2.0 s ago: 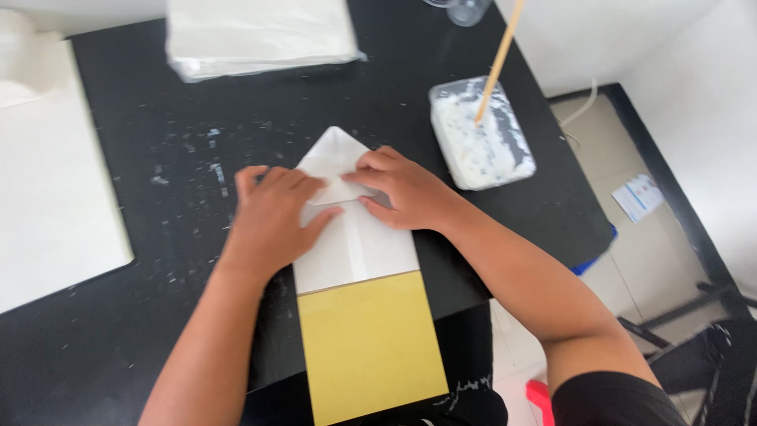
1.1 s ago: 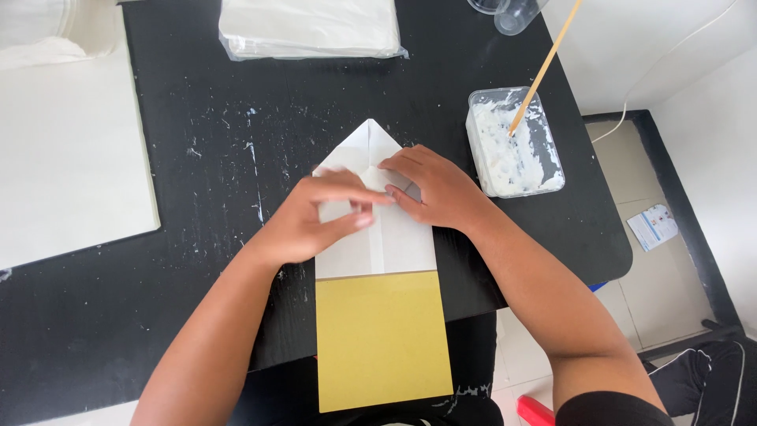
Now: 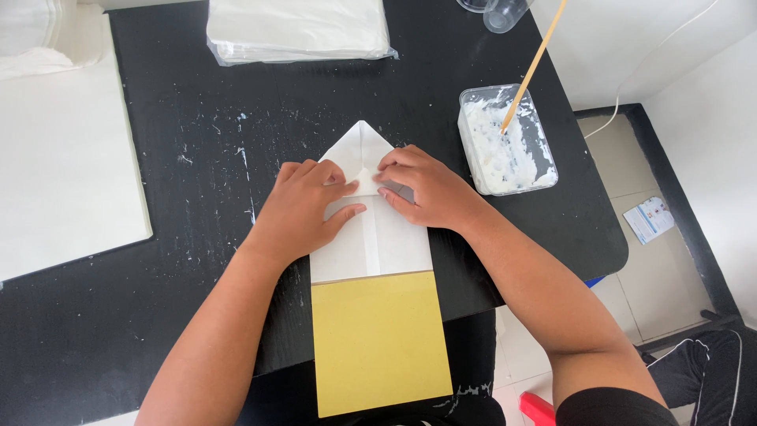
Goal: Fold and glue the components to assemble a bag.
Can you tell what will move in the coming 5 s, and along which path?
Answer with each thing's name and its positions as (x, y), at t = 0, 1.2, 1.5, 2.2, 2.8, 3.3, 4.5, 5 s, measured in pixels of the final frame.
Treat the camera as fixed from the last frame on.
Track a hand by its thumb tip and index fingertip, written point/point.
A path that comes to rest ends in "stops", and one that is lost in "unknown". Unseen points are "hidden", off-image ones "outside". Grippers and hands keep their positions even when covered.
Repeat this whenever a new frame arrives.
left hand: (359, 208)/(354, 189) (352, 202)/(356, 183) (345, 200)/(346, 193) (354, 207)/(358, 187) (344, 201)/(340, 202) (350, 203)/(348, 196) (355, 209)/(360, 187) (363, 208)/(363, 182)
right hand: (383, 192)/(380, 187) (385, 196)/(376, 178) (389, 195)/(380, 179) (386, 194)/(384, 184) (390, 194)/(385, 187) (386, 198)/(378, 184) (498, 248)/(486, 235) (632, 172)/(630, 159)

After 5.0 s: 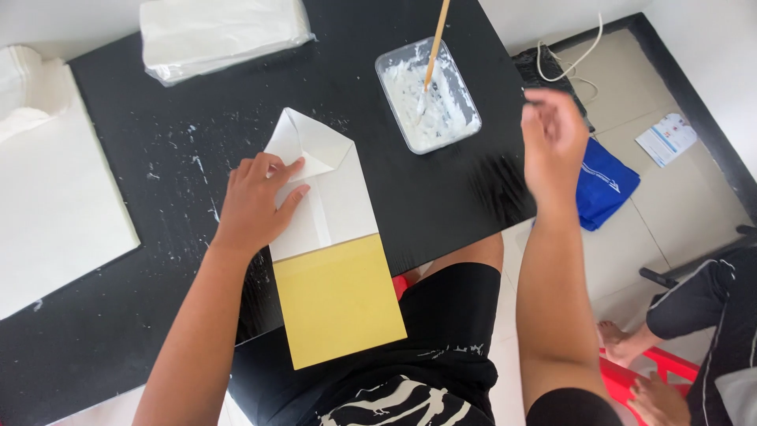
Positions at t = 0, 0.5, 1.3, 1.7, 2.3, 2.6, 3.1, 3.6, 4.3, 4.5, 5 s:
wooden glue brush: (434, 53) (430, 37) (503, 42) (519, 59) (535, 55) (539, 52) (402, 15) (330, 77) (320, 87) (322, 83) (329, 82)
left hand: (302, 190)/(300, 167) (300, 189)/(299, 164) (292, 193)/(291, 173) (288, 194)/(288, 176) (284, 197)/(285, 177) (283, 196)/(281, 176) (330, 180)/(310, 145) (329, 176)/(311, 140) (324, 180)/(317, 155) (322, 180)/(315, 155) (319, 178)/(311, 151)
right hand: (529, 107)/(527, 95) (432, 14)/(432, 21) (481, 64)/(485, 61) (497, 73)/(502, 68) (516, 66)/(526, 61) (536, 54)/(545, 48) (416, 10)/(426, 3) (316, 85)/(331, 76) (307, 97)/(317, 86) (310, 94)/(320, 86) (316, 92)/(324, 83)

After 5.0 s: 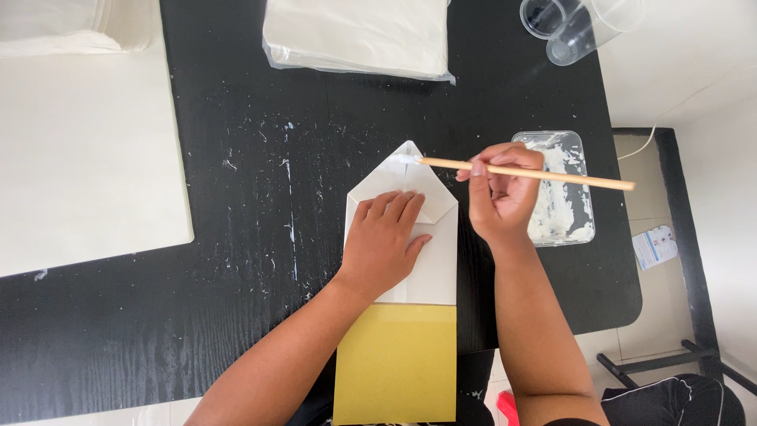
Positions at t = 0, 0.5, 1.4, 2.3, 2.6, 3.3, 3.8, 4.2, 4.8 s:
wooden glue brush: (516, 172) (515, 165) (521, 167) (525, 173) (526, 169) (529, 165) (525, 166) (522, 172) (518, 183)
right hand: (480, 164)/(498, 163) (483, 160)/(503, 152) (487, 159)/(507, 154) (491, 163)/(505, 168) (495, 160)/(508, 167) (499, 153)/(513, 159) (493, 156)/(507, 158) (483, 161)/(504, 161) (479, 172)/(489, 182)

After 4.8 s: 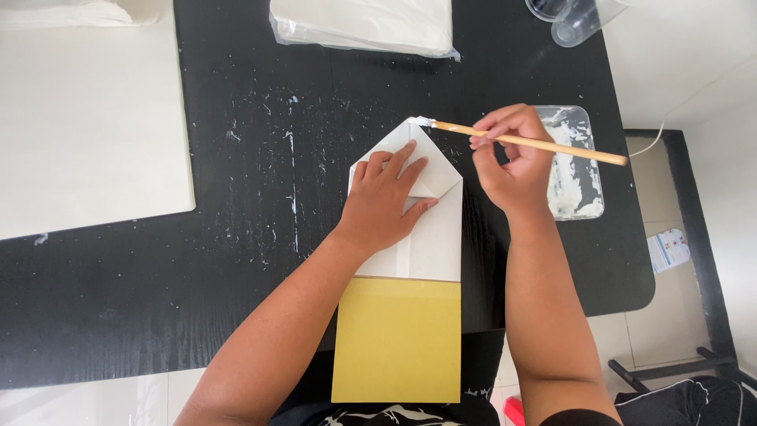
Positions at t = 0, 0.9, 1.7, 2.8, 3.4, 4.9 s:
wooden glue brush: (522, 141) (538, 142) (546, 139) (712, 123) (702, 126) (617, 123)
right hand: (482, 133)/(492, 141) (494, 135)/(509, 142) (500, 139)/(515, 126) (673, 111)/(684, 110) (671, 112)/(679, 112) (605, 107)/(616, 113)

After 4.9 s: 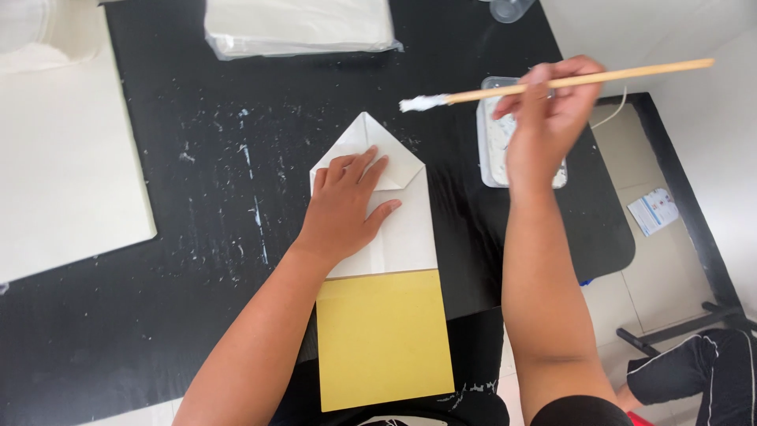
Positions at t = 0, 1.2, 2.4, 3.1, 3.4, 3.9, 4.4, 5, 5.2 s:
wooden glue brush: (556, 83) (488, 98) (487, 100) (502, 99) (489, 104) (499, 103) (507, 101) (469, 100) (486, 97)
right hand: (542, 69)/(553, 74) (451, 91)/(465, 98) (449, 96)/(460, 94) (458, 97)/(468, 97) (452, 97)/(465, 95) (461, 95)/(473, 96) (470, 93)/(482, 94) (436, 96)/(448, 92) (450, 89)/(463, 88)

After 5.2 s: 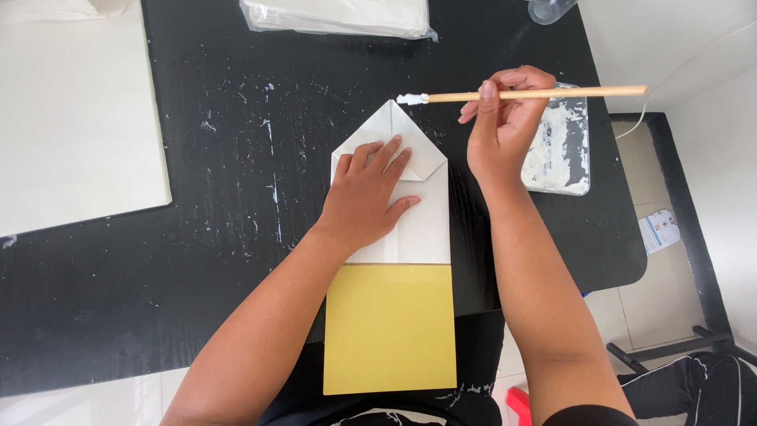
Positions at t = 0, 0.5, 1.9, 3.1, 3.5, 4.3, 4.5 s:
white paper bag with yellow card insert: (390, 241) (390, 241) (390, 241) (387, 258) stops
wooden glue brush: (522, 95) (651, 98) (580, 85) stops
left hand: (416, 197)/(406, 153) (413, 197)/(407, 153) (381, 167)/(356, 109) (384, 190)/(376, 115) (385, 191)/(378, 116) (386, 181)/(383, 112) (382, 181)/(381, 140)
right hand: (489, 82)/(502, 82) (677, 75)/(743, 44) (402, 180)/(418, 119) (387, 194)/(398, 119) (388, 193)/(394, 121) (388, 192)/(398, 122) (389, 193)/(395, 140)

